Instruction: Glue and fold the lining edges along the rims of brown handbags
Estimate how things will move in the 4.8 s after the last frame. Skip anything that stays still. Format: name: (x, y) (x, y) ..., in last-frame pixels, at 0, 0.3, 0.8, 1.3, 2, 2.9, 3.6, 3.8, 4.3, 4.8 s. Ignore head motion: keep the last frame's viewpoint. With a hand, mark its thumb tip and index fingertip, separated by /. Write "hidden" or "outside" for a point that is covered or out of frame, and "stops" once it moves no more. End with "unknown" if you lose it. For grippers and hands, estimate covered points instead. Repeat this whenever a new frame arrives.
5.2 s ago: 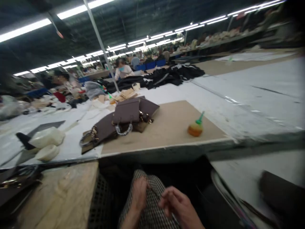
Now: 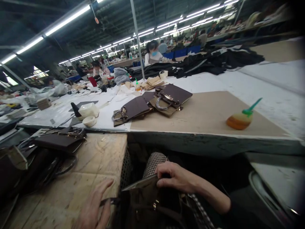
brown handbag with olive lining: (152, 202) (155, 204) (155, 200) (151, 201) (154, 207) (174, 194) (176, 196) (175, 199) (197, 221) (198, 202)
left hand: (109, 199)/(110, 183) (142, 194)/(141, 183) (142, 194)/(141, 196) (141, 189)/(139, 197) (139, 192)/(138, 199) (160, 184)/(163, 185) (176, 182)/(175, 178) (174, 181)/(173, 182) (162, 189)/(164, 186) (165, 189)/(166, 182)
right hand: (157, 186)/(160, 183) (162, 189)/(166, 190) (162, 182)/(165, 189) (162, 180)/(170, 186) (162, 184)/(157, 187) (174, 180)/(169, 177) (180, 176)/(173, 170) (192, 194)/(188, 167) (236, 222)/(218, 188) (211, 198)/(206, 187)

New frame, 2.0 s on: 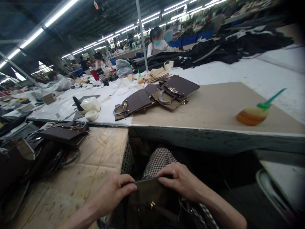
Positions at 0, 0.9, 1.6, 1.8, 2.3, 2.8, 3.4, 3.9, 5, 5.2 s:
brown handbag with olive lining: (150, 204) (167, 195) (168, 196) (168, 195) (184, 209) (185, 201) (180, 198) (177, 193) (185, 201) (185, 202)
left hand: (137, 186)/(137, 192) (159, 179)/(162, 181) (176, 178)/(174, 174) (173, 177)/(173, 178) (160, 184)/(163, 182) (164, 184)/(166, 178) (162, 177)/(162, 177) (160, 174)/(163, 169) (177, 187)/(176, 186) (176, 186)/(174, 187)
right hand: (161, 179)/(156, 182) (174, 176)/(169, 173) (180, 172)/(173, 166) (192, 191)/(189, 164) (239, 224)/(221, 188) (213, 197)/(207, 185) (203, 187)/(208, 198) (199, 185)/(192, 177) (207, 199)/(206, 207) (205, 198)/(204, 204)

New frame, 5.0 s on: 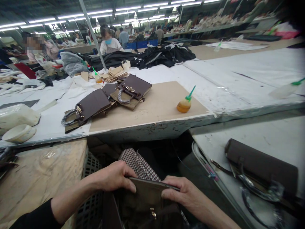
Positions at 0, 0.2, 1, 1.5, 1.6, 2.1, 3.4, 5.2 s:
brown handbag with olive lining: (145, 205) (145, 205) (145, 207) (137, 208) (139, 209) (138, 215) (134, 202) (148, 193)
left hand: (137, 193)/(138, 191) (137, 191)/(136, 193) (136, 189)/(136, 192) (133, 192)/(129, 195) (133, 192)/(128, 196) (134, 195)/(131, 182) (125, 185)/(121, 191) (120, 203)/(124, 185)
right hand: (161, 192)/(162, 199) (161, 191)/(161, 197) (158, 190)/(170, 202) (144, 191)/(156, 194) (151, 191)/(160, 198) (137, 204)/(129, 179) (132, 183)/(141, 187) unknown

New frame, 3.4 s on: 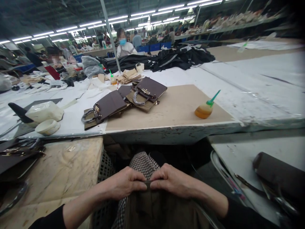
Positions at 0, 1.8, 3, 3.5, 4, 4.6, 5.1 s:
brown handbag with olive lining: (155, 207) (175, 201) (137, 200) (134, 202) (135, 209) (136, 204) (131, 209)
left hand: (145, 188)/(141, 194) (147, 206)/(147, 188) (121, 206)/(121, 198) (114, 204)/(113, 191) (113, 207)/(120, 209) (116, 199)/(113, 214) (115, 204)/(120, 201)

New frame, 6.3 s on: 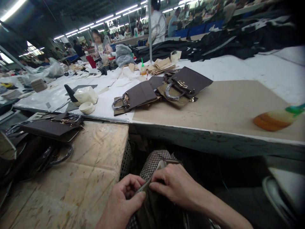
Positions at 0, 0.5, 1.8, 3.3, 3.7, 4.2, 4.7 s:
brown handbag with olive lining: (160, 205) (162, 204) (165, 200) (172, 192) (171, 192) (173, 197) (189, 214)
left hand: (145, 193)/(143, 192) (151, 188)/(146, 188) (150, 186)/(151, 183) (161, 176)/(159, 181) (172, 172)/(169, 178) (178, 173)/(180, 168) (174, 186)/(180, 183)
right hand: (152, 184)/(155, 189) (153, 184)/(157, 186) (164, 172)/(167, 176) (180, 170)/(181, 173) (181, 171)/(182, 175) (205, 188)/(201, 157) unknown

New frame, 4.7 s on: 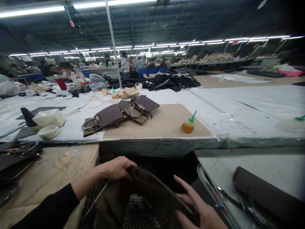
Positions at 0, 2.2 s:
left hand: (131, 182)/(136, 178) (134, 196)/(131, 196)

